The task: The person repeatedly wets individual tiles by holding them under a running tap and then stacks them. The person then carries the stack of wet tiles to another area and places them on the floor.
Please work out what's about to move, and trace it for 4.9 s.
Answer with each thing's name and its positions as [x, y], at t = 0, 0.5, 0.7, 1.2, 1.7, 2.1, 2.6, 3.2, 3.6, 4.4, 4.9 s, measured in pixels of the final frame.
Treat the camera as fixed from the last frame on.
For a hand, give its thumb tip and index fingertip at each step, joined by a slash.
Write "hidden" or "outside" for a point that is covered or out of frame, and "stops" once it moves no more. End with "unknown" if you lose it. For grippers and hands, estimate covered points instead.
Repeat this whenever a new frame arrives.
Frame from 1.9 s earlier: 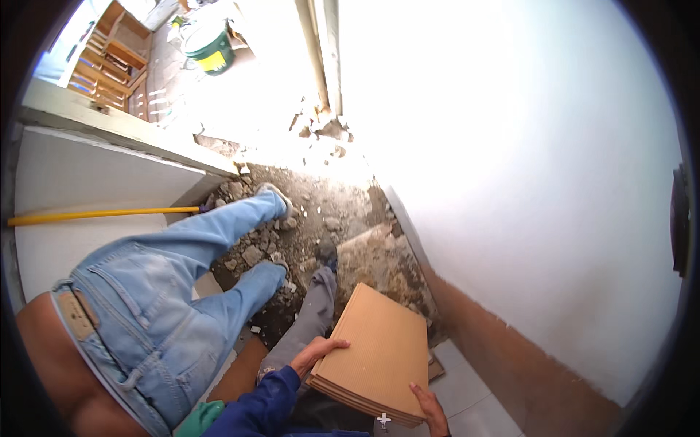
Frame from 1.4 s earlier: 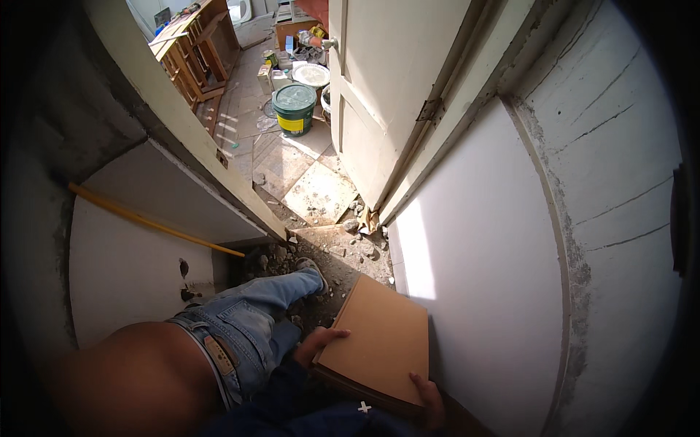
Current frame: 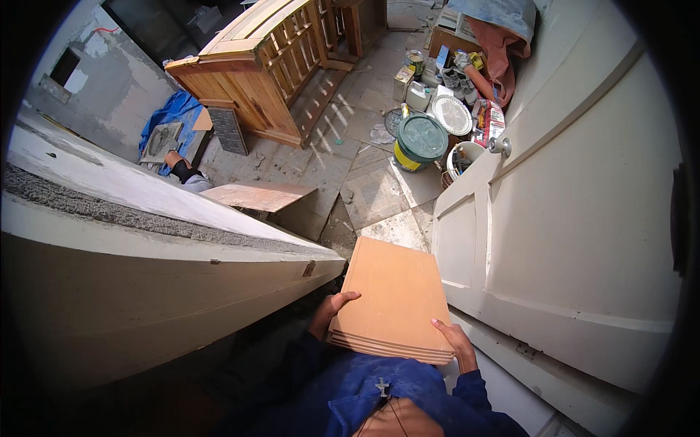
stack of tan-backed gray tiles: [392, 297] [395, 224] [392, 204] [382, 169] [348, 135] [354, 129] [363, 142] [353, 193] [343, 197] [343, 202] [342, 204]
left hand: [356, 295]/[364, 301] [358, 223]/[365, 229] [358, 204]/[365, 216] [349, 166]/[358, 176] [327, 150]/[337, 153] [346, 147]/[354, 151] [374, 165]/[377, 162] [376, 206]/[373, 205] [367, 214]/[364, 212] [363, 221]/[360, 219] [355, 182]/[337, 202]
right hand: [433, 321]/[432, 327] [440, 232]/[446, 242] [435, 209]/[441, 223] [421, 153]/[433, 162] [370, 114]/[387, 119] [358, 108]/[372, 111] [352, 115]/[362, 110] [339, 188]/[337, 181] [329, 193]/[329, 185] [331, 198]/[335, 192] [336, 201]/[337, 197]

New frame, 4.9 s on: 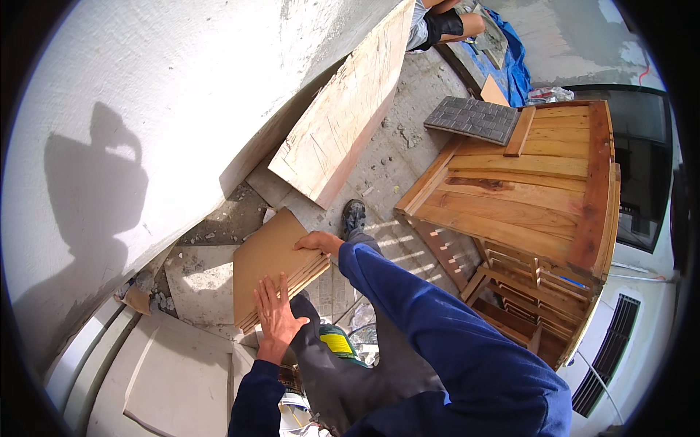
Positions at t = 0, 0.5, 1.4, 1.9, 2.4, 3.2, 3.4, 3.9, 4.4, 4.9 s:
stack of tan-backed gray tiles: [276, 265] [268, 259] [259, 253] [274, 241] [276, 245] [275, 245] [275, 236] [274, 238] [251, 236] [260, 236]
plywood board: [346, 115] [346, 115] [410, 140] [434, 176] [471, 295] [499, 308] [475, 292] [487, 273] stops
left hand: [298, 312]/[273, 273] [267, 287]/[261, 270] [252, 267]/[241, 253] [238, 264]/[225, 249] [231, 257]/[219, 232] [229, 266]/[214, 237] [222, 262]/[207, 237] [236, 266]/[221, 246] [239, 253]/[226, 239] [243, 253]/[231, 239]
right hand: [290, 249]/[298, 248] [321, 185]/[336, 168] [427, 162]/[442, 150] [478, 205]/[479, 212] [498, 376]/[501, 370] [529, 347]/[530, 351] [521, 317]/[524, 318] [467, 345]/[480, 327] [429, 373]/[430, 366] [387, 267]/[386, 258]

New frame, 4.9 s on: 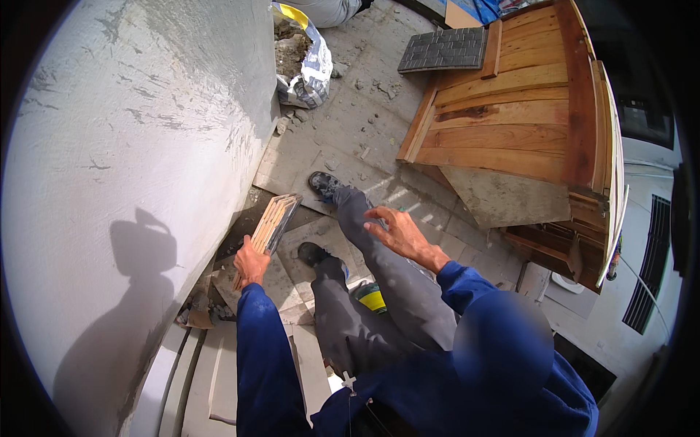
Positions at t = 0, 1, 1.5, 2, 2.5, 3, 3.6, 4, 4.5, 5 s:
stack of tan-backed gray tiles: [269, 232] [276, 246] [285, 247] [298, 235] [297, 174] [282, 167] [261, 152] [276, 152] stops
left hand: [265, 249]/[251, 241] [284, 264]/[271, 255] [251, 281]/[267, 286] [273, 282]/[284, 275] [265, 228]/[269, 217] [256, 211]/[271, 206] [220, 217]/[247, 204] [290, 313]/[290, 316] [230, 290]/[230, 289] [247, 212]/[246, 213]
right hand: [376, 225]/[376, 216] [282, 211]/[289, 226] [297, 219]/[301, 225] [312, 207]/[315, 213] [313, 137]/[317, 146] [286, 113]/[291, 126] [280, 103]/[280, 108] [372, 159]/[369, 164] [456, 275]/[448, 274] [405, 359]/[397, 359]

